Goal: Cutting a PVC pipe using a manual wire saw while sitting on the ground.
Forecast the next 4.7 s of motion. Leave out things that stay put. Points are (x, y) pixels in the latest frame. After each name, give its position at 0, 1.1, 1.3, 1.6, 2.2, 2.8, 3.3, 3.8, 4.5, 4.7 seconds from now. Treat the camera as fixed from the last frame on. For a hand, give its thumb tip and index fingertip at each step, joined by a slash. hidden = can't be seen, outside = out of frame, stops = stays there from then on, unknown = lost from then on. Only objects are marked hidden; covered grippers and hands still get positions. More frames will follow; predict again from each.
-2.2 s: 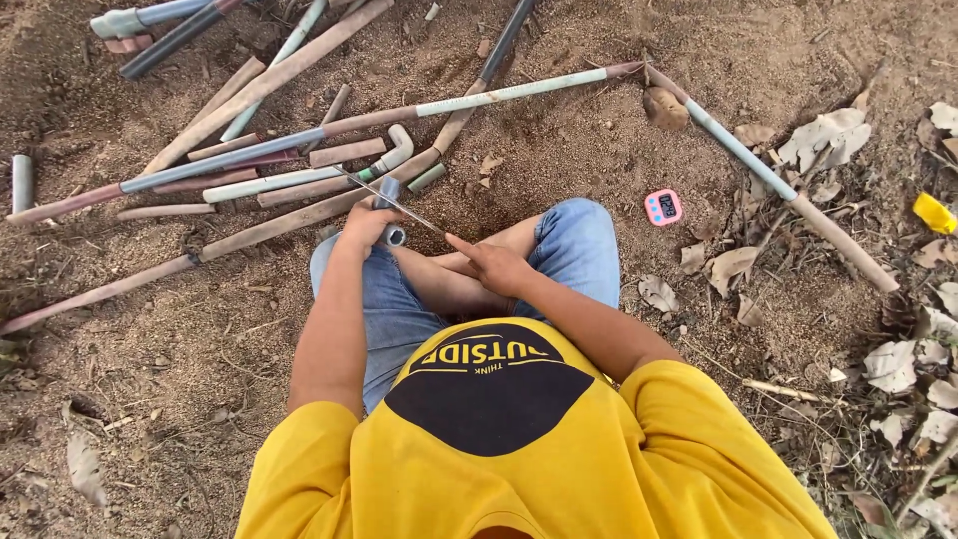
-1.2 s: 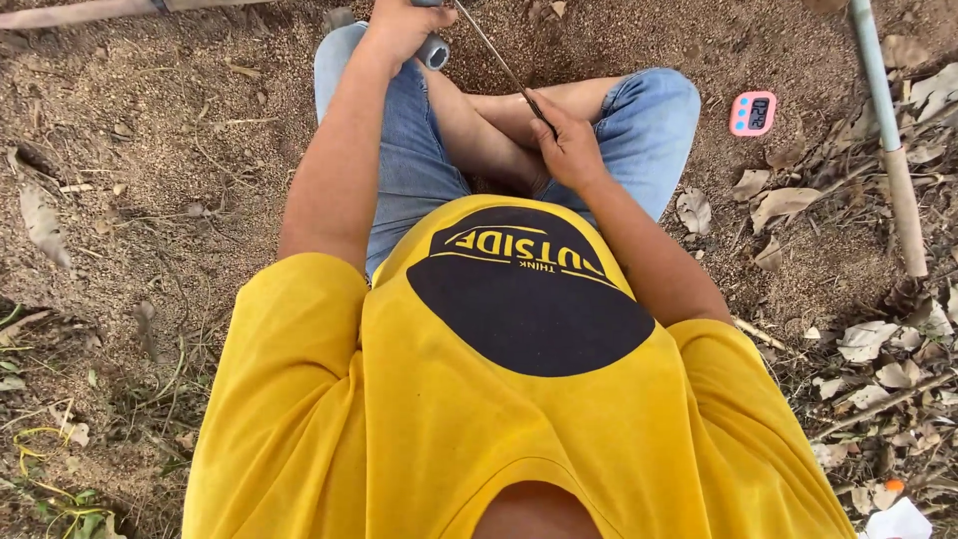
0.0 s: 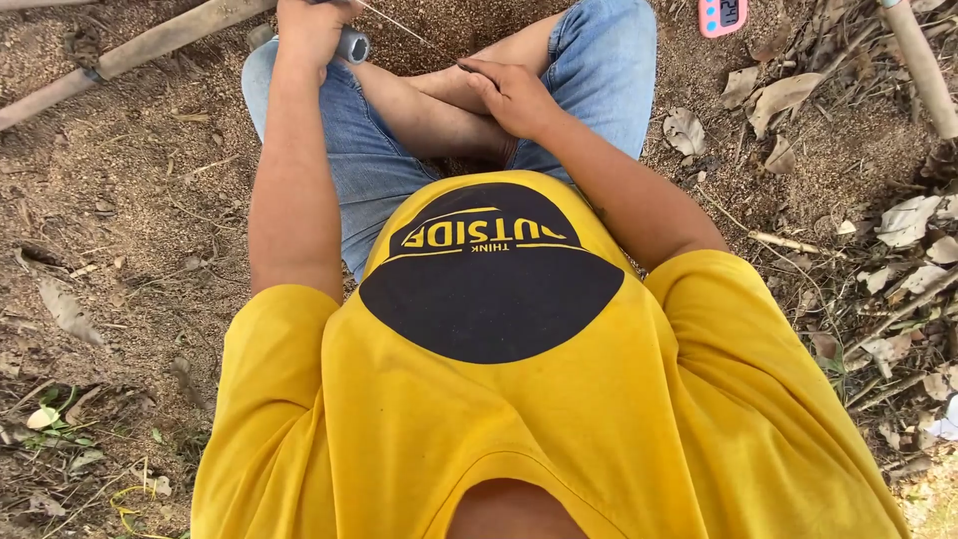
short gray-blue PVC pipe with fitting: (347, 36) (358, 32) (360, 32) (343, 21) (349, 53) (353, 64) (348, 60) (342, 53) (349, 59) (341, 51)
thin metal saw blade: (412, 33) (426, 40) (410, 37) (378, 34) (383, 62) (368, 63) (368, 64) (371, 64) (352, 52) (355, 51)
right hand: (473, 79)/(461, 61) (481, 81)/(473, 77) (466, 80)/(461, 69) (467, 99)/(461, 92) (458, 122)/(459, 111) (439, 126)/(443, 114) (447, 131)/(452, 116) (446, 135)/(448, 117) (431, 124)/(434, 108) (433, 111)/(431, 98)

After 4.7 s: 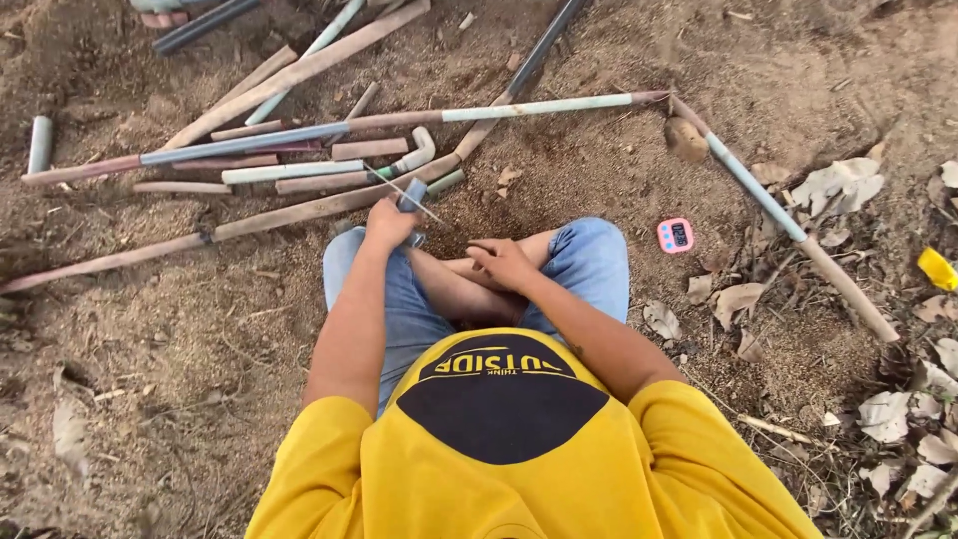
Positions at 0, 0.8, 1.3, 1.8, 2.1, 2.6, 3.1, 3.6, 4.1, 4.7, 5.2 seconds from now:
short gray-blue PVC pipe with fitting: (407, 207) (404, 203) (403, 198) (401, 185) (408, 197) (409, 200) (407, 203) (410, 205) stops
left hand: (427, 218)/(406, 205) (414, 215)/(405, 207) (415, 209)/(407, 197) (412, 197)/(407, 185) (429, 211)/(408, 195) (426, 217)/(409, 201) (423, 218)/(405, 204) stops
right hand: (470, 251)/(469, 242) (483, 259)/(480, 250) (481, 250)/(474, 241) (484, 247)/(478, 239) (471, 248)/(472, 240) (479, 270)/(481, 260) (470, 258)/(469, 249) stops

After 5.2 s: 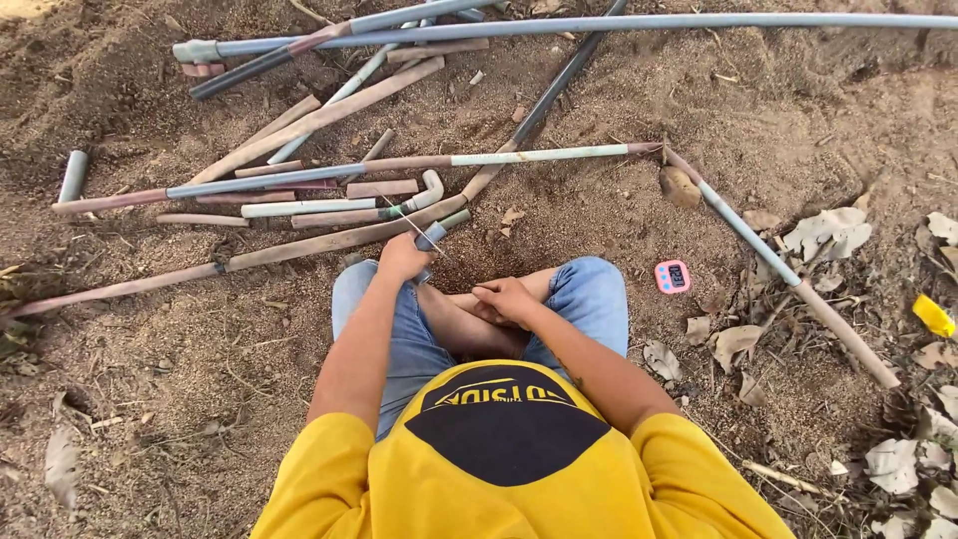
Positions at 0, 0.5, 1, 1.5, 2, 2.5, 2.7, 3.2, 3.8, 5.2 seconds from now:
thin metal saw blade: (427, 238) (430, 239) (430, 234) (442, 244) (446, 246) (448, 250) (433, 236) (448, 243) stops
right hand: (473, 291)/(475, 284) (477, 292)/(476, 286) (481, 285)/(480, 282) (489, 294)/(488, 289) (497, 293)/(495, 287) (502, 299)/(502, 294) (480, 283)/(481, 279) (494, 290)/(495, 288) (486, 290)/(487, 285) (500, 312)/(499, 300)

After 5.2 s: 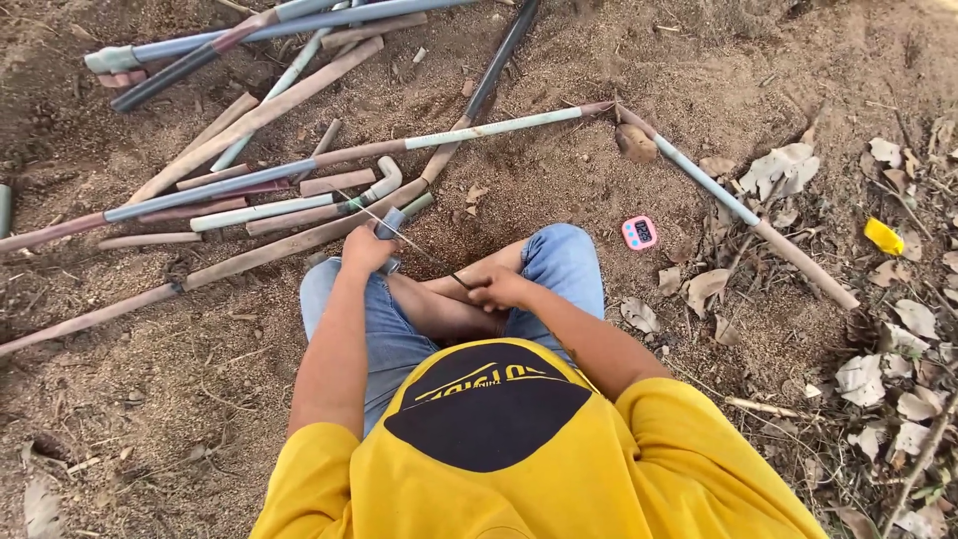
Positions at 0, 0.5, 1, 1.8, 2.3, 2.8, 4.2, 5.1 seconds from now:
thin metal saw blade: (406, 240) (393, 230) (386, 223) (409, 247) (402, 244) (399, 239) (411, 244) (400, 229)
right hand: (468, 298)/(466, 285) (457, 290)/(457, 277) (451, 291)/(450, 279) (477, 309)/(476, 298) (474, 305)/(474, 295) (463, 298)/(462, 290) (476, 304)/(477, 304) (465, 285)/(469, 296)

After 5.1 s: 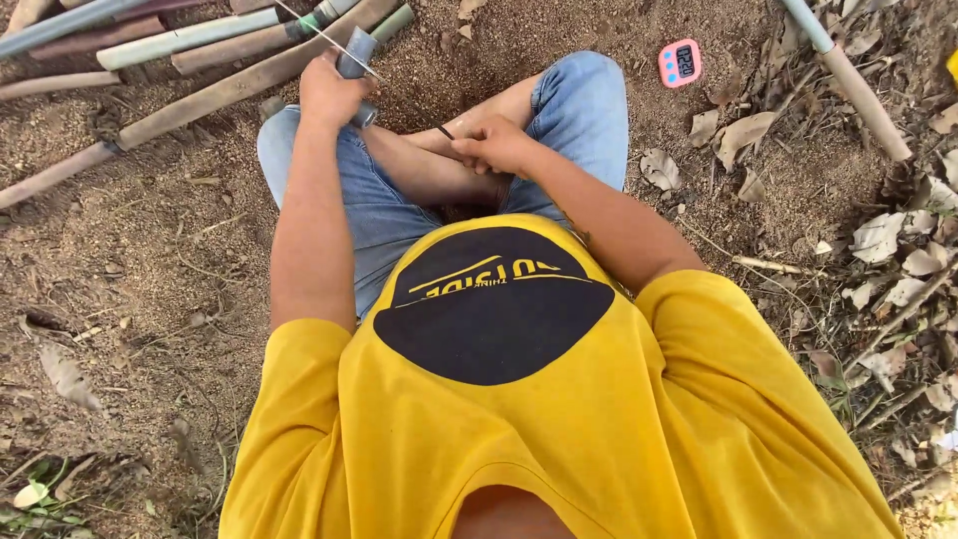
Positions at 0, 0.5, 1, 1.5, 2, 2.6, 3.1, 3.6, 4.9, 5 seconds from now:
short gray-blue PVC pipe with fitting: (352, 69) (349, 66) (351, 65) (362, 77) (360, 85) (357, 83) (353, 81) (355, 85) (348, 43) (349, 46)
thin metal saw blade: (365, 69) (362, 63) (351, 54) (346, 50) (345, 63) (338, 56) (363, 77) (387, 98) (390, 66) (393, 69)
left hand: (369, 83)/(352, 65) (370, 81)/(352, 62) (372, 80)/(350, 59) (383, 97)/(356, 72) (380, 106)/(355, 84) (378, 102)/(353, 76) (373, 101)/(349, 77) (375, 107)/(352, 86) (366, 60)/(352, 43) (368, 61)/(351, 46)
right hand: (456, 146)/(462, 159) (446, 139)/(449, 150) (448, 133)/(447, 141) (439, 142)/(442, 146) (433, 149)/(438, 139) (434, 144)/(433, 137) (447, 150)/(445, 142) (466, 166)/(464, 154) (469, 140)/(468, 143) (469, 136)/(469, 147)

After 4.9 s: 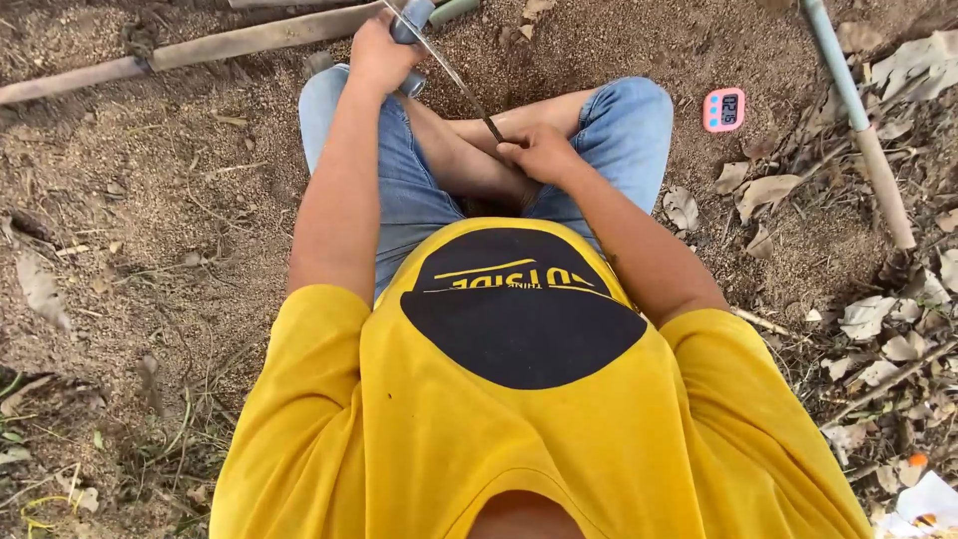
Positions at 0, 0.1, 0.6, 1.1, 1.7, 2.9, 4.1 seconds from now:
short gray-blue PVC pipe with fitting: (404, 33) (405, 37) (401, 51) (403, 42) (404, 50) (397, 59) (392, 52)
thin metal saw blade: (443, 64) (447, 69) (446, 66) (431, 56) (402, 30) (423, 74) (429, 78)
left hand: (419, 53)/(408, 34) (421, 55)/(407, 36) (419, 56)/(400, 37) (416, 62)/(406, 32) (426, 72)/(403, 44) (411, 84)/(392, 52) (413, 74)/(386, 44)
right hand: (506, 151)/(504, 153) (508, 147)/(504, 158) (492, 123)/(484, 121) (485, 130)/(481, 140) (481, 132)/(481, 129) (475, 141)/(481, 160) (489, 145)/(490, 152)

